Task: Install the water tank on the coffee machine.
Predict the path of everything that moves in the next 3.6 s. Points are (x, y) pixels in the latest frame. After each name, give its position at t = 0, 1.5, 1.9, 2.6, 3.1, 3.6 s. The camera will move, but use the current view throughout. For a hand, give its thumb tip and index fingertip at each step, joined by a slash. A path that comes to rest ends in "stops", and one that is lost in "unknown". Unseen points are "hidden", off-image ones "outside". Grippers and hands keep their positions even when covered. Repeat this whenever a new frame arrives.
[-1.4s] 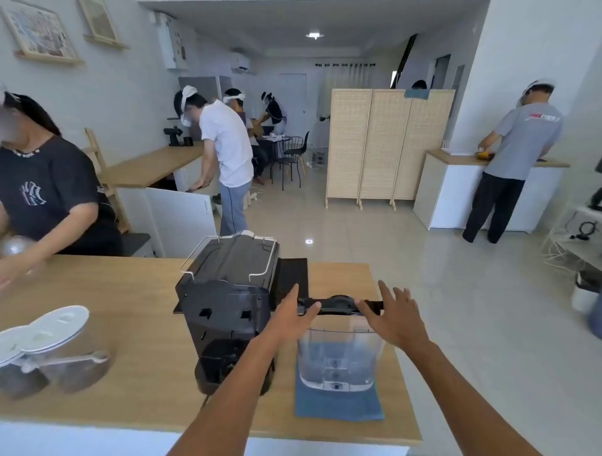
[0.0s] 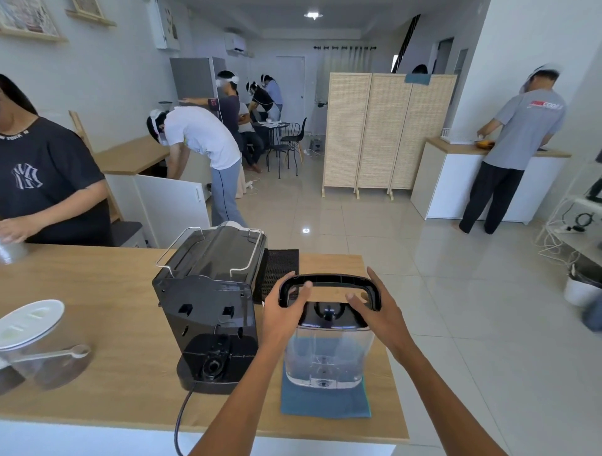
transparent water tank with black lid: (327, 344) (327, 342) (326, 342) (217, 329) (177, 321) (185, 326)
left hand: (309, 283)/(299, 274) (320, 335)/(290, 286) (313, 342)/(297, 299) (209, 330)/(172, 275) (189, 317)/(145, 260) (190, 329)/(157, 276)
right hand: (348, 293)/(368, 266) (342, 336)/(362, 289) (337, 346)/(358, 296) (226, 326)/(269, 267) (171, 327)/(233, 262) (182, 335)/(229, 275)

